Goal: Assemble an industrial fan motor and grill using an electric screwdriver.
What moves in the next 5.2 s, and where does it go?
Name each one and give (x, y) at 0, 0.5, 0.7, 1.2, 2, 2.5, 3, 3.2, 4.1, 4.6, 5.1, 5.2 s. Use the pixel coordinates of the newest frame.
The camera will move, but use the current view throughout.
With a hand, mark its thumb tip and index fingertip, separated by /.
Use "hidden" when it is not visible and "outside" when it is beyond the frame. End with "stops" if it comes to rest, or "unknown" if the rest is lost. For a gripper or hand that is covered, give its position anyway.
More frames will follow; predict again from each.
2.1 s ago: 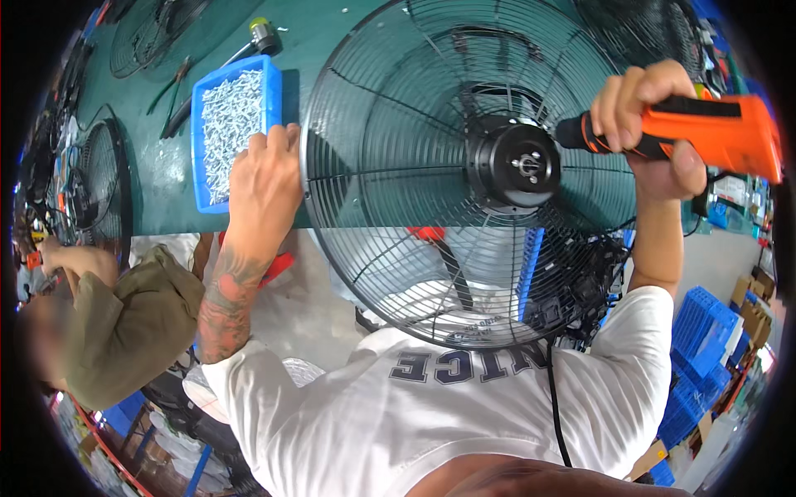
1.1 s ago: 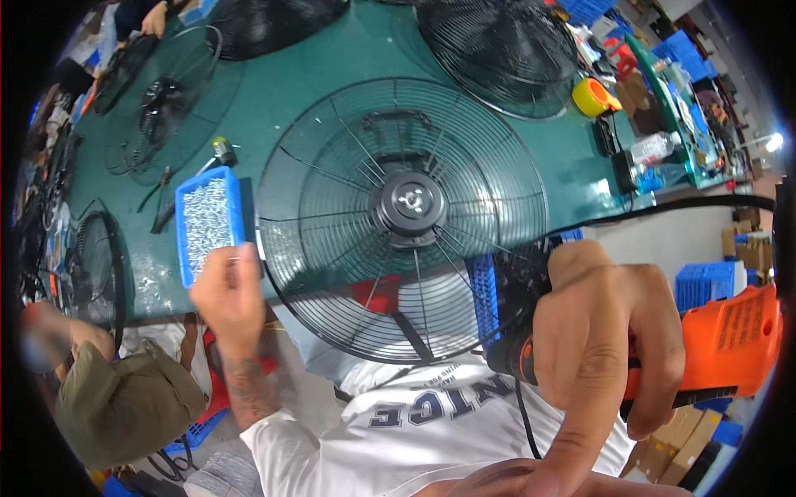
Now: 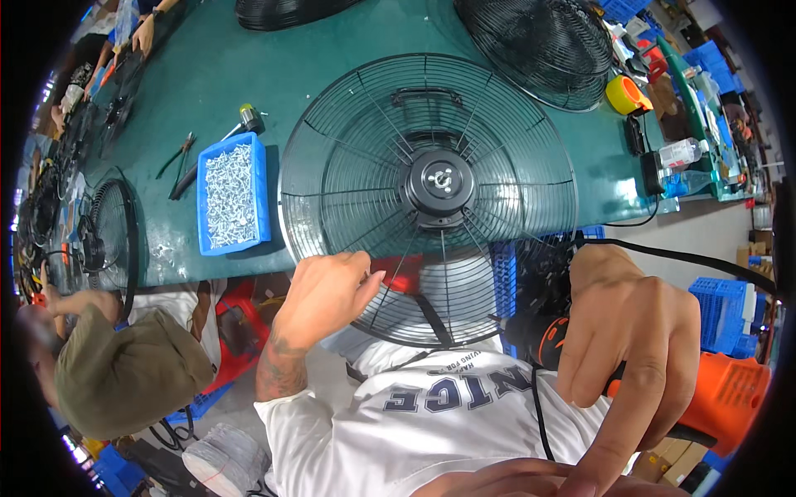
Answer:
orange and black electric screwdriver: (690, 391) (584, 232) (576, 255) (556, 255) (463, 68) (453, 67) (437, 63) (429, 66) (501, 38) (649, 136) (618, 162) (612, 157)
black fan grill with motor attached: (439, 184) (439, 184) (439, 184) (439, 184) (454, 195) (455, 202) (458, 205) (458, 205) (435, 185) stops
silver screw: (395, 252) (425, 247) (439, 258) (439, 266) hidden hidden hidden hidden hidden hidden hidden hidden
left hand: (378, 277)/(358, 277) (421, 259)/(420, 243) (433, 270)/(427, 259) (433, 277)/(422, 262) (289, 187)/(277, 169) (291, 190)/(286, 170) (289, 187)/(285, 168) (289, 188)/(286, 167) (302, 202)/(323, 195) (535, 291)/(531, 279) (598, 347)/(616, 337) (586, 334)/(606, 314)
right hand: (656, 435)/(642, 438) (710, 296)/(702, 198) (707, 326)/(707, 238) (692, 337)/(691, 248) (459, 36)/(441, 23) (443, 76)/(418, 57) (434, 69)/(423, 55) (425, 71)/(415, 59) (493, 33)/outside (698, 126)/(678, 105) (666, 144)/(648, 127) (660, 138)/(640, 123)

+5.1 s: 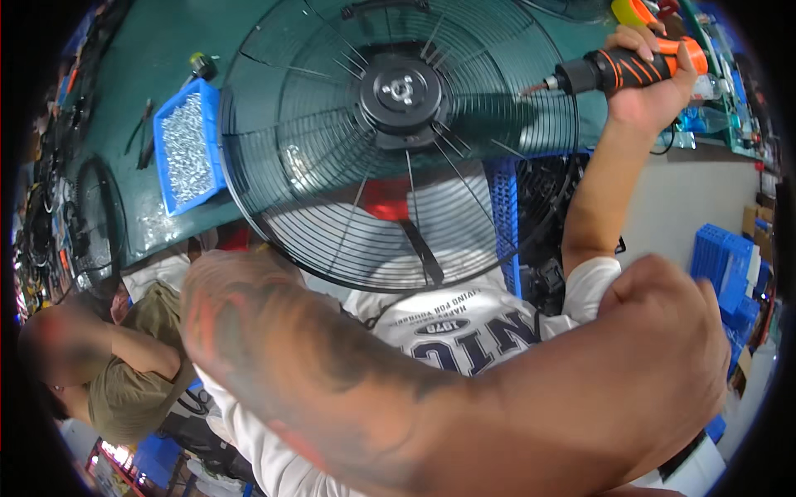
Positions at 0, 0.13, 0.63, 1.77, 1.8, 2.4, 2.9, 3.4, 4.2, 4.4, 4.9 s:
orange and black electric screwdriver: (628, 68) (621, 62) (643, 82) (480, 156) (478, 154) (474, 152) (379, 16) (330, 58) (403, 34) (471, 139) (456, 160)
silver screw: hidden hidden hidden (431, 169) (430, 169) (427, 176) (355, 122) (359, 126) (365, 131) stops
silver screw: hidden hidden hidden hidden hidden hidden hidden hidden (362, 126) (394, 168) (402, 178)
left hand: (611, 328)/(639, 321) (594, 307)/(627, 283) (438, 177)/(445, 150) (387, 187)/(382, 168) (386, 188)/(382, 169) (388, 193)/(380, 167) (153, 163)/(161, 124) (233, 131)/(259, 102) (341, 134)/(343, 118) (382, 176)/(377, 162) (402, 186)/(386, 174)
right hand: (686, 57)/(662, 34) (679, 48)/(653, 27) (713, 82)/(685, 50) unknown

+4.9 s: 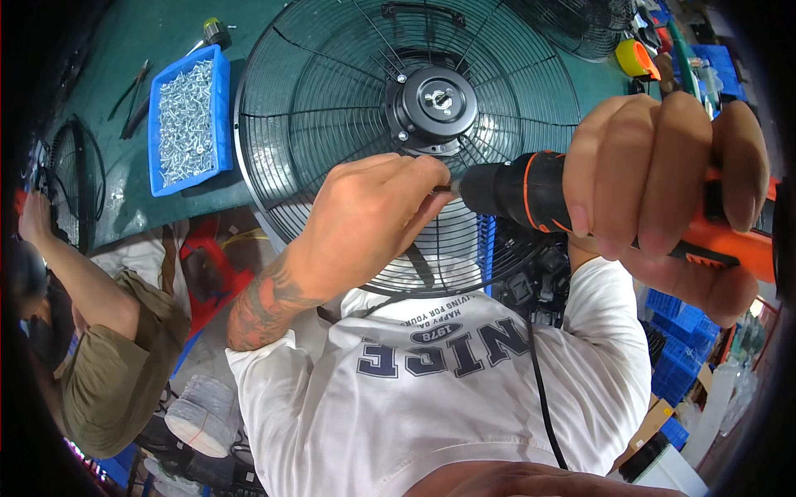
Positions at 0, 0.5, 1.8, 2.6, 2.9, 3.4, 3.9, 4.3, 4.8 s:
orange and black electric screwdriver: (585, 199) (617, 183) (602, 120) (673, 157) (617, 101) (574, 74) stops
black fan grill with motor attached: (433, 107) (433, 107) (441, 124) (426, 119) (396, 124) (412, 122) (426, 123) outside (121, 25)
silver screw: (438, 189) hidden hidden (477, 141) hidden hidden hidden hidden hidden
left hand: (447, 198)/(436, 184) (420, 198)/(403, 104) (243, 105)/(239, 86) (240, 103)/(236, 88) (227, 107)/(222, 93) (214, 117)/(219, 107) (272, 171)/(306, 149) (153, 134)/(203, 93) (102, 89)/(111, 83)
right hand: (701, 340)/(737, 232) (692, 306)/(703, 160) (622, 212)/(582, 121) (743, 206)/(717, 113) (642, 111)/(619, 101) (562, 89)/(551, 94) (557, 92)/(555, 105) (554, 85)/(553, 101) (554, 86)/(553, 103)

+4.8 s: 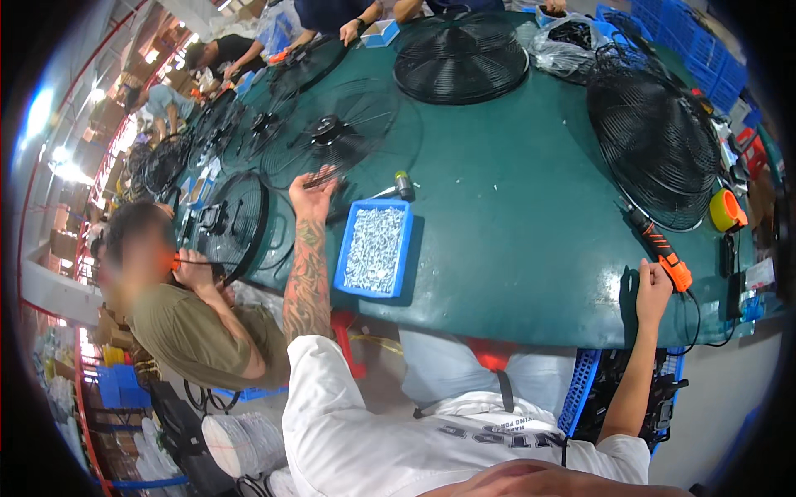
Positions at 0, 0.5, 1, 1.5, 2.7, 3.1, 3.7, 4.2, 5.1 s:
black fan motor with handle: hidden hidden hidden hidden hidden (591, 434) (609, 379) (526, 333) (520, 306)
left hand: (305, 174)/(313, 173) (314, 162)/(324, 157) (327, 171)/(325, 171) (554, 310)/(559, 293) (553, 307)/(555, 298) (559, 317)/(564, 311) (562, 326)/(569, 315) (521, 376)/(506, 294) (515, 348)/(490, 284)
right hand: (646, 261)/(644, 277) (647, 261)/(646, 277) (640, 266)/(640, 274) (630, 303)/(631, 308) (574, 430)/(578, 436) (579, 437)/(583, 440) (598, 397)/(598, 393) (535, 286)/(526, 281) (512, 335)/(524, 276)

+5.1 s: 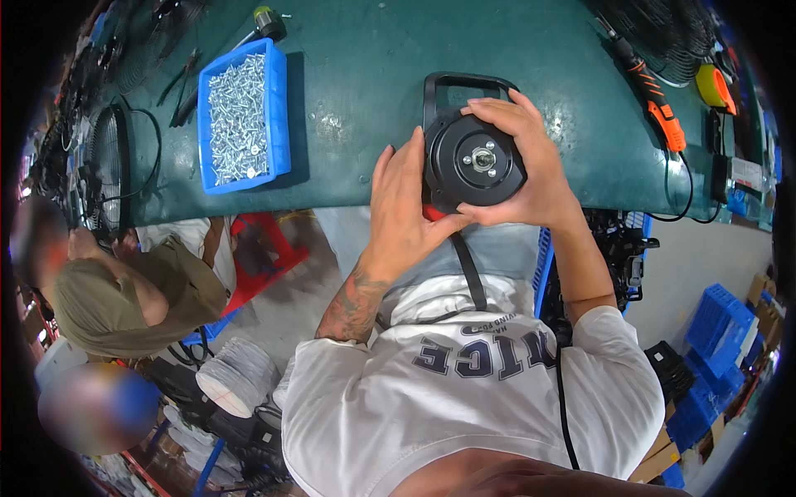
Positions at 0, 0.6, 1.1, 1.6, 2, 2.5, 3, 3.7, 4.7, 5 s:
black fan motor with handle: (475, 159) (477, 161) (477, 158) (473, 133) (478, 138) (477, 124) (484, 130) stops
black wire fan grill: hidden hidden hidden outside outside hidden (640, 53) (475, 133) (473, 137) (466, 138)
left hand: (473, 216)/(420, 129) (477, 215)/(420, 131) (473, 214)/(416, 132) (465, 200)/(406, 115) (474, 205)/(419, 121) (477, 190)/(418, 105) (325, 147)/(377, 79) (249, 195)/(330, 155) (236, 189)/(325, 148) (234, 198)/(323, 153)

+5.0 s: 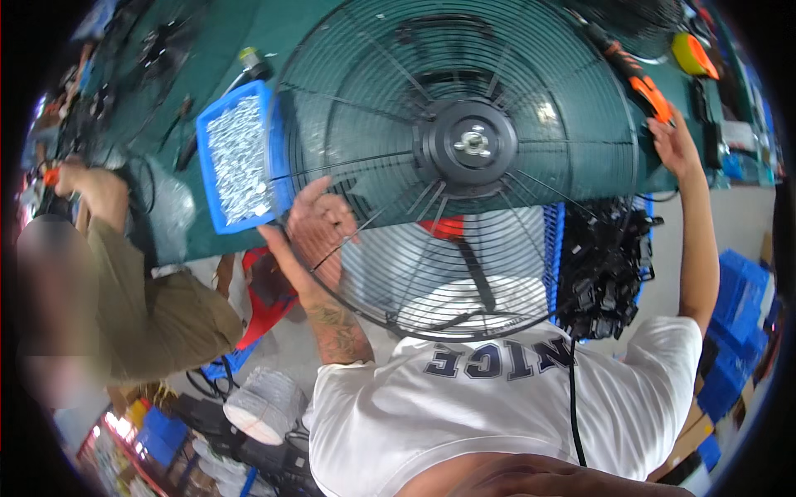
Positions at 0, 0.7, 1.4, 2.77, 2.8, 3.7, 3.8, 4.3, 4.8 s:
orange and black electric screwdriver: (634, 77) (645, 92) (643, 91) (645, 92) (646, 92) (693, 91) (694, 83) (682, 70) (692, 84)
handful of silver screws: hidden hidden (241, 174) (225, 184) (226, 185) (226, 188) (223, 185) (224, 185) hidden
left hand: (250, 229)/(329, 179) (266, 187)/(248, 178) (247, 178)/(247, 173) (211, 170)/(226, 162) (210, 170)/(226, 162) (204, 170)/(230, 168) (203, 168)/(229, 167) (217, 168)/(226, 182) (206, 137)/(230, 161)
right hand: (674, 108)/(653, 118) (683, 132)/(671, 120) (684, 132)/(671, 122) (684, 131)/(671, 122) (684, 130)/(671, 122) (722, 80)/(727, 79) (701, 60)/(706, 56) (671, 44)/(677, 39) (679, 60)/(682, 57)

